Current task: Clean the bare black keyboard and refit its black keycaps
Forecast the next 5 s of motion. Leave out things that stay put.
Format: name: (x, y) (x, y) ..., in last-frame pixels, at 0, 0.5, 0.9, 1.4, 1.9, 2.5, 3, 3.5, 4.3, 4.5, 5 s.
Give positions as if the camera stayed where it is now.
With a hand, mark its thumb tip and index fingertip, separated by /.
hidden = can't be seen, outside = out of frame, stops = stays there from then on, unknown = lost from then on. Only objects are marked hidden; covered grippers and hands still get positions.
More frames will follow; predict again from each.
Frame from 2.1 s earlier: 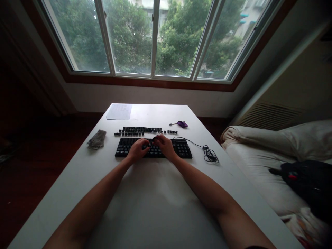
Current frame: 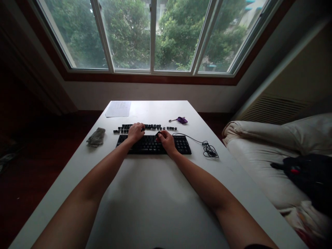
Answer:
left hand: (143, 132)/(145, 129) (145, 131)/(146, 129) (145, 131)/(146, 129) (147, 131)/(147, 129) (150, 131)/(150, 129) (148, 131)/(149, 130) (148, 131)/(149, 129) (146, 130)/(149, 129) (145, 131)/(149, 131) (146, 130)/(149, 131) (154, 142)/(155, 140)

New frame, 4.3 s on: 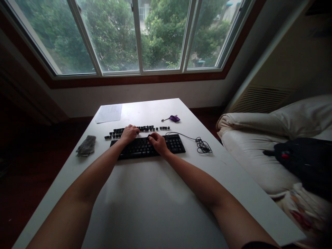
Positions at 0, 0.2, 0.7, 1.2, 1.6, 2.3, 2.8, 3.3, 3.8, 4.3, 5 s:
black keycap: hidden hidden hidden hidden hidden hidden (145, 143) (146, 143) (146, 142) (145, 140) (141, 131)
left hand: (136, 134)/(140, 133) (137, 134)/(140, 133) (145, 145)/(146, 143) (145, 147)/(145, 143) (143, 148)/(143, 144) (144, 146)/(144, 143) (145, 147)/(144, 143) (145, 149)/(148, 145) (144, 150)/(147, 147) (143, 146)/(146, 143) (142, 133)/(143, 132)

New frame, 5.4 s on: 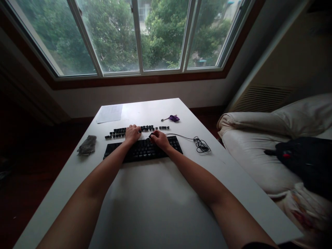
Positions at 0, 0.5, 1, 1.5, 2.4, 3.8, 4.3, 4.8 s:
black keycap: hidden hidden hidden hidden (148, 139) (144, 130) (143, 131) hidden
left hand: (140, 134)/(141, 131) (142, 136)/(142, 134) (144, 139)/(144, 139) (143, 138)/(144, 140) (145, 144)/(147, 140) (143, 133)/(144, 131) (144, 133)/(145, 130) (144, 140)/(145, 138)
right hand: (152, 136)/(153, 137) (151, 135)/(150, 134) (149, 143)/(149, 142) (153, 139)/(153, 137) stops

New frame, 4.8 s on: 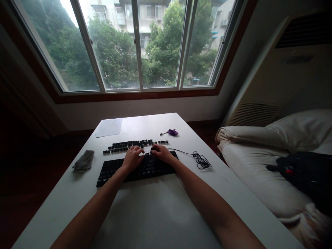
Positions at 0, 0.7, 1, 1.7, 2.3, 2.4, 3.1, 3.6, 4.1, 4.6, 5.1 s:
black keycap: hidden hidden (151, 157) (149, 155) (143, 152) (141, 150) (146, 144) (147, 146) (145, 146) stops
left hand: (143, 156)/(145, 154) (143, 166)/(145, 161) (149, 164)/(150, 161) (147, 161)/(149, 159) (142, 155)/(144, 152) (141, 153)/(142, 151) (145, 147)/(147, 144) (147, 148)/(148, 146) (145, 148)/(146, 145) (147, 149)/(148, 147) (145, 161)/(147, 158)
right hand: (152, 152)/(152, 152) (154, 157)/(152, 156) (153, 156)/(153, 155) (153, 151)/(152, 151) (158, 144)/(159, 145) (159, 143)/(160, 145) (158, 145)/(159, 147) (157, 146)/(159, 146) (157, 146)/(159, 147) (158, 145)/(160, 145) (155, 143)/(156, 145)

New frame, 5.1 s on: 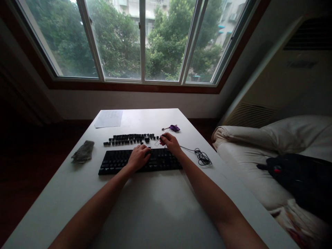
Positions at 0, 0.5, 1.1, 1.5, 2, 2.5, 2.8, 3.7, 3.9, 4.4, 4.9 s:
wire keycap puller with black handle: (160, 139) (154, 136) (147, 136) (147, 136) (146, 140) (146, 140) (146, 140) (147, 136) stops
black keycap: hidden hidden hidden hidden (142, 141) (143, 143) (143, 143) (147, 135) (147, 135) (147, 135) hidden
left hand: (150, 155)/(152, 152) (148, 155)/(150, 152) (148, 154)/(149, 152) (147, 153)/(149, 151) (140, 144)/(141, 144) (142, 145)/(142, 142) (142, 146)/(142, 142) (145, 151)/(148, 151) stops
right hand: (162, 137)/(162, 139) (154, 138)/(153, 137) (148, 140)/(147, 137) (147, 138)/(147, 136) (146, 144)/(146, 144) (146, 147)/(145, 141) (146, 146)/(145, 143) (148, 139)/(147, 135) stops

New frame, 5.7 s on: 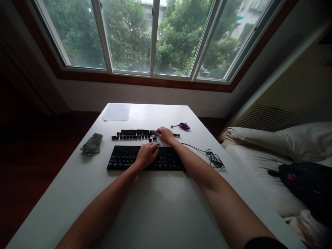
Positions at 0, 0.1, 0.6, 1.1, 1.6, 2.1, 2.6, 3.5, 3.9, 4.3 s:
wire keycap puller with black handle: (157, 133) (157, 133) (157, 133) (157, 134) (157, 134) (157, 134) (156, 134) (153, 136) (150, 138) (152, 137)
left hand: (158, 150)/(159, 150) (158, 150)/(159, 150) (157, 150)/(159, 150) (157, 150)/(159, 151) (157, 150)/(159, 151) (158, 150)/(159, 151) (158, 150)/(159, 151) (145, 141)/(148, 141) stops
right hand: (157, 133)/(157, 133) (157, 134)/(157, 133) (157, 134)/(157, 132) (156, 135)/(157, 134) (156, 136)/(157, 134) (156, 134)/(157, 135) (156, 135)/(157, 134) (153, 138)/(154, 136) stops

